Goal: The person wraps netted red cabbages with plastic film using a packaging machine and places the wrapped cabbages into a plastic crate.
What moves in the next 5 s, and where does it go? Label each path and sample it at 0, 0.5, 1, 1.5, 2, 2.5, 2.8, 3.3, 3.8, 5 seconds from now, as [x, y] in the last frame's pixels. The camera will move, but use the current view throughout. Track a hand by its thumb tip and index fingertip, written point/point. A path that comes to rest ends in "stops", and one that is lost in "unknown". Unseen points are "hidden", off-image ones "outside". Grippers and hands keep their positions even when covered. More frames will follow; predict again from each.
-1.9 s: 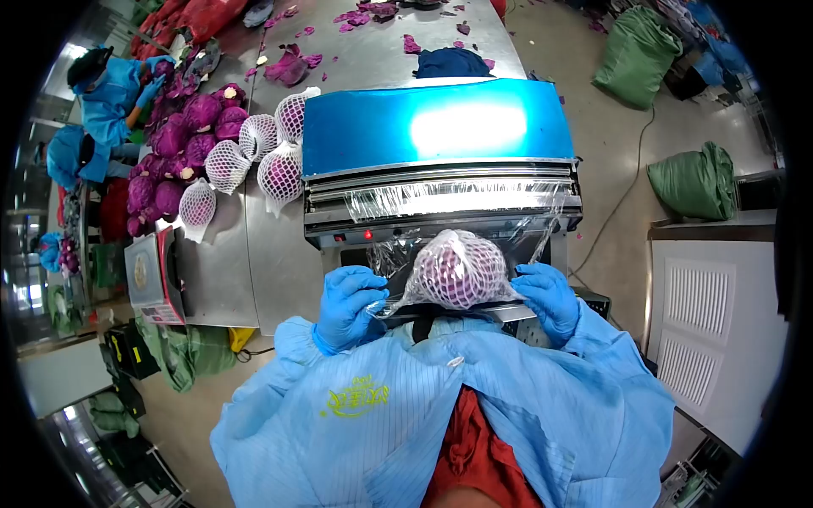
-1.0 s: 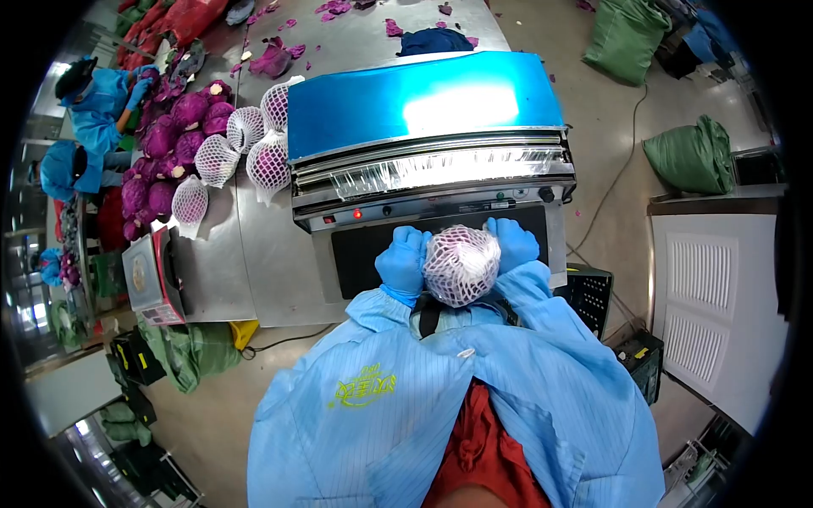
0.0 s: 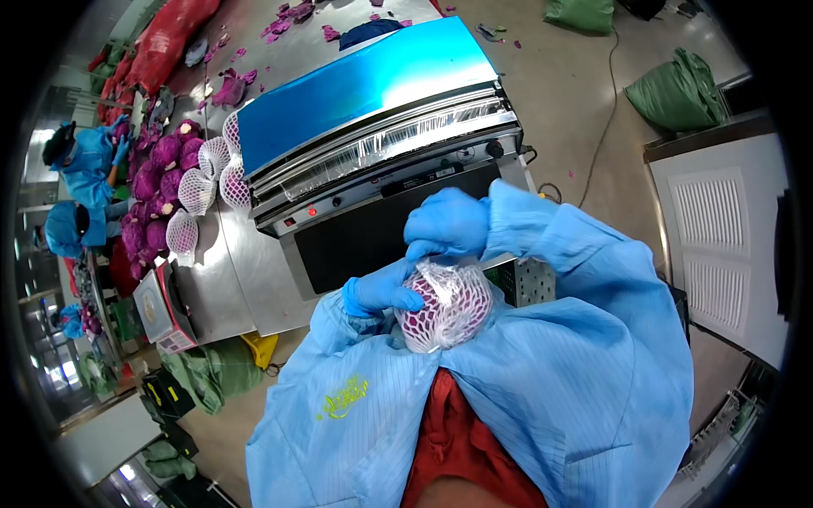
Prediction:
netted red cabbage: [445, 305] [423, 357] [445, 360] [568, 283] [569, 248] stops
netted red cabbage: [182, 234] [182, 234] [182, 234] [182, 234] [182, 234] [182, 234] [182, 234] [176, 236] [190, 225] [306, 86]
left hand: [417, 305]/[450, 266] [406, 351]/[405, 279] [426, 320]/[447, 320] [559, 271]/[548, 272] [530, 297]/[533, 293] [531, 296]/[533, 292] [433, 318]/[443, 317] [175, 252]/[165, 249] [171, 234]/[172, 239] [270, 100]/[266, 104]
right hand: [417, 265]/[420, 247] [395, 313]/[388, 304] [468, 344]/[470, 317] [570, 288]/[573, 279] [573, 244]/[578, 250] [554, 269]/[557, 266] [567, 238]/[573, 227] [197, 268]/[206, 253] [175, 231]/[185, 237] [285, 90]/[335, 41]

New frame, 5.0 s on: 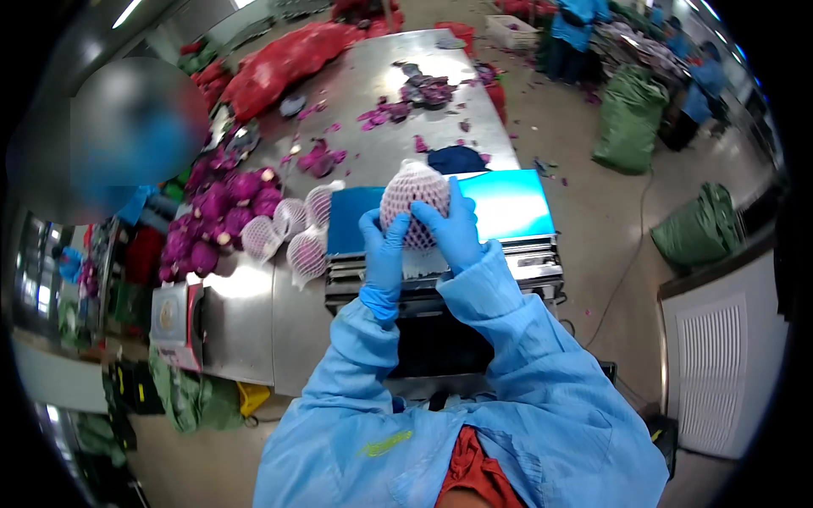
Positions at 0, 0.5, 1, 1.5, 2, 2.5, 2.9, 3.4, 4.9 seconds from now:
netted red cabbage: [415, 206] [440, 216] [435, 214] stops
clear plastic film: hidden hidden hidden hidden [457, 276] [450, 278] [448, 279] [470, 264] [472, 265]
left hand: [398, 215]/[386, 211] [420, 204]/[408, 218] [419, 202]/[417, 204] [413, 226]/[404, 214] [358, 294]/[350, 284] [368, 275]/[374, 284] [373, 276]/[370, 282] [374, 269]/[385, 273] [377, 272]/[386, 276]
right hand: [410, 210]/[452, 179] [447, 198]/[449, 197] [438, 207]/[451, 209] [454, 216]/[459, 201] [535, 263]/[538, 272] [522, 259]/[517, 269] [529, 254]/[532, 269] [532, 245]/[534, 254] [534, 244]/[539, 252]

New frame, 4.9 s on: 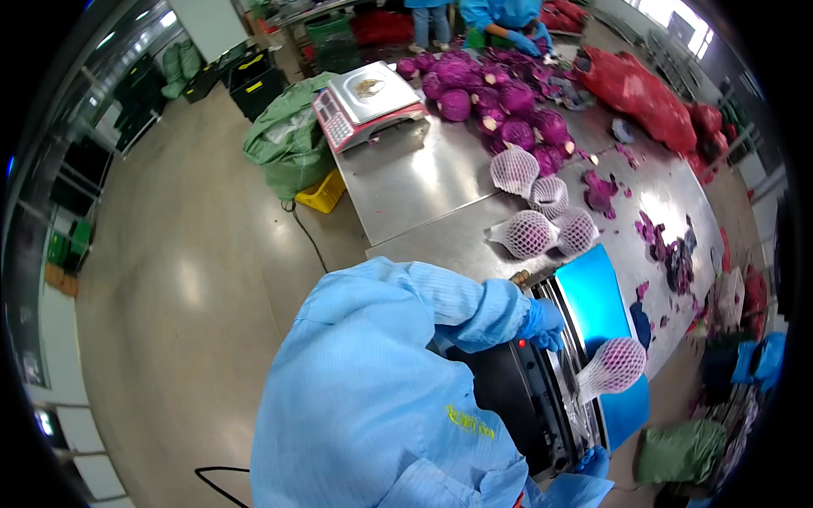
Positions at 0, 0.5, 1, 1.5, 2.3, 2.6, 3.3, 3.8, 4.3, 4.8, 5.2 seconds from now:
netted red cabbage: [617, 366] [617, 366] [630, 355] [609, 386] [504, 405] [507, 407] [505, 425] [504, 430] [474, 443] [432, 449] [431, 475]
clear plastic film: [572, 400] [571, 395] [580, 368] [568, 386] [543, 397] [544, 399] [561, 387] stops
left hand: [560, 335]/[558, 344] [584, 313]/[578, 323] [613, 352]/[645, 321] [629, 375]/[613, 374] [476, 381]/[506, 378] [478, 374]/[488, 374] [510, 364]/[504, 366] [524, 403]/[519, 407] [501, 442]/[491, 448] [464, 464]/[478, 452] [457, 475]/[462, 476]
right hand: [600, 444]/[594, 450] [626, 466]/[619, 472] [625, 385]/[658, 360] [617, 402]/[623, 389] [502, 463]/[535, 441] [518, 471]/[528, 455] [540, 462]/[527, 466] [540, 428]/[537, 437] [524, 459]/[524, 456] [469, 435]/[467, 435] [462, 473]/[474, 463]

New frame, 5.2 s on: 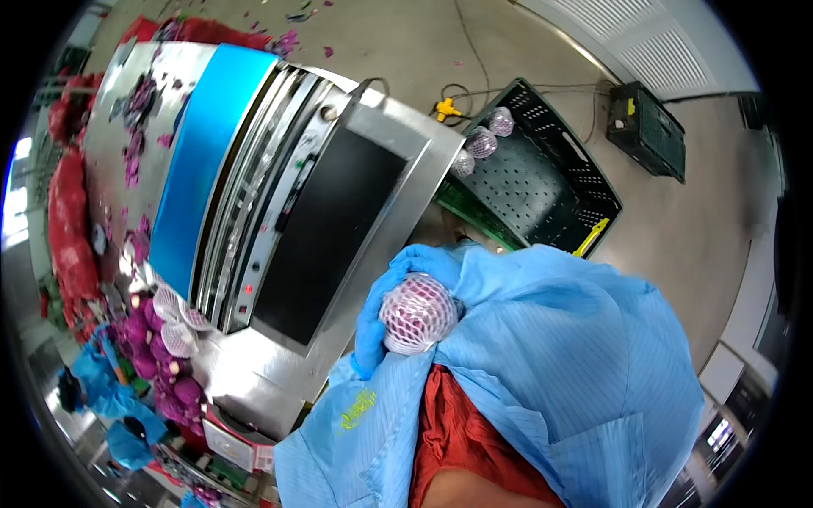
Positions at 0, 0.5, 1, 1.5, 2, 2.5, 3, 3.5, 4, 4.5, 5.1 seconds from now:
netted red cabbage: [417, 312] [505, 189] [492, 179] [483, 182] stops
left hand: [384, 310]/[399, 273] [471, 176]/[494, 182] [503, 192]/[500, 185] [494, 205]/[497, 201] [482, 202]/[485, 203] [505, 207]/[508, 208] [510, 225]/[512, 225] [496, 234]/[499, 231] [500, 241]/[503, 237] [493, 239]/[497, 232] [385, 295]/[391, 276]
right hand: [401, 264]/[377, 263] [510, 201]/[521, 166] [493, 176]/[494, 176] [482, 182]/[489, 186] [475, 182]/[504, 191] [504, 185]/[521, 191] [508, 184]/[520, 191] [507, 183]/[516, 189] [504, 185]/[512, 190] [496, 190]/[502, 193] [495, 184]/[492, 187]

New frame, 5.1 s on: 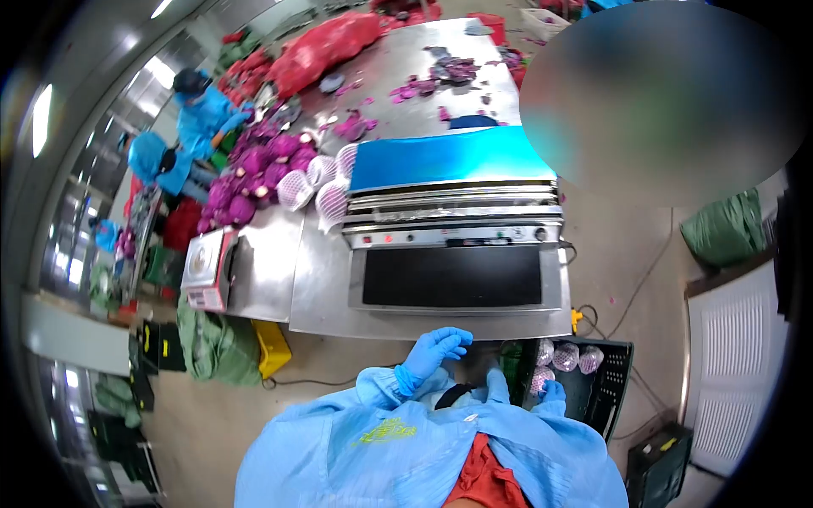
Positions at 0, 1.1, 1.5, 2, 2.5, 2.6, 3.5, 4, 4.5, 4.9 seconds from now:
netted red cabbage: [333, 202] [344, 202] [342, 207] [312, 243] [360, 164] [391, 156] [441, 158] stops
left hand: [457, 339]/[469, 337] [327, 193]/[321, 197] [328, 201]/[325, 205] [289, 237]/[294, 239] [329, 163]/[341, 160] [360, 149]/[370, 149] [420, 148]/[420, 152] [373, 206]/[368, 205] [379, 203]/[382, 213] [378, 203]/[381, 212]
right hand: [549, 382]/[544, 382] [359, 202]/[379, 199] [342, 203]/[356, 203] [313, 247]/[331, 235] [355, 177]/[382, 148] [386, 160]/[407, 139] [444, 144]/[451, 143] [536, 186]/[539, 193] [524, 200]/[519, 209] [526, 195]/[522, 203]

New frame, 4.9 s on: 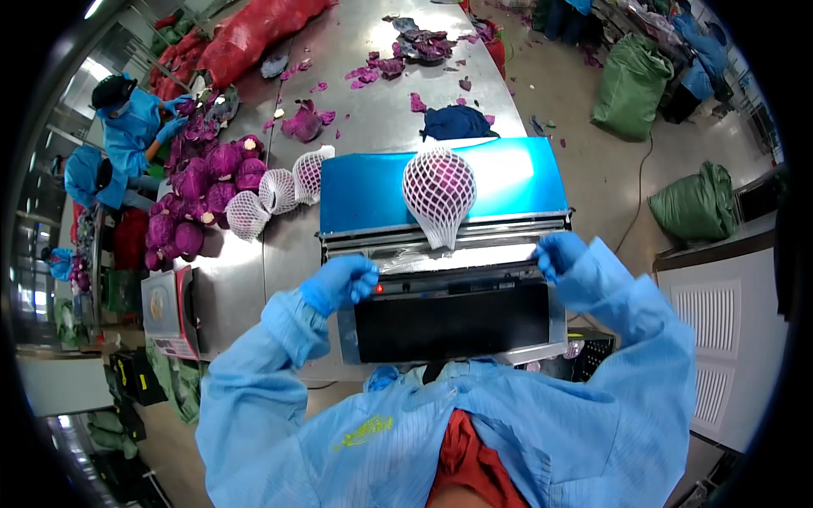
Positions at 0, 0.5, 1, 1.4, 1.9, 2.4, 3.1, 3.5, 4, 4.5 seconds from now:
netted red cabbage: [440, 188] [440, 188] [441, 211] [444, 339] [466, 314] [459, 346] [469, 335] [487, 342] [448, 361] [441, 370]
clear plastic film: [457, 258] [437, 192] [443, 239] [455, 275] [463, 268] [455, 249] stops
left hand: [369, 261]/[374, 272] [389, 180]/[379, 136] [414, 207]/[408, 198] [421, 309]/[432, 321] [404, 354]/[407, 327] [382, 322]/[390, 330] [432, 318]/[431, 317] [453, 318]/[460, 323] [422, 341]/[442, 337] [424, 384]/[448, 351]
right hand: [544, 242]/[541, 253] [515, 128]/[504, 127] [458, 227]/[465, 180] [463, 328]/[460, 326] [508, 344]/[500, 311] [533, 332]/[529, 347] [492, 322]/[496, 325] [508, 304]/[508, 310] [453, 327]/[465, 327] [420, 362]/[432, 343]

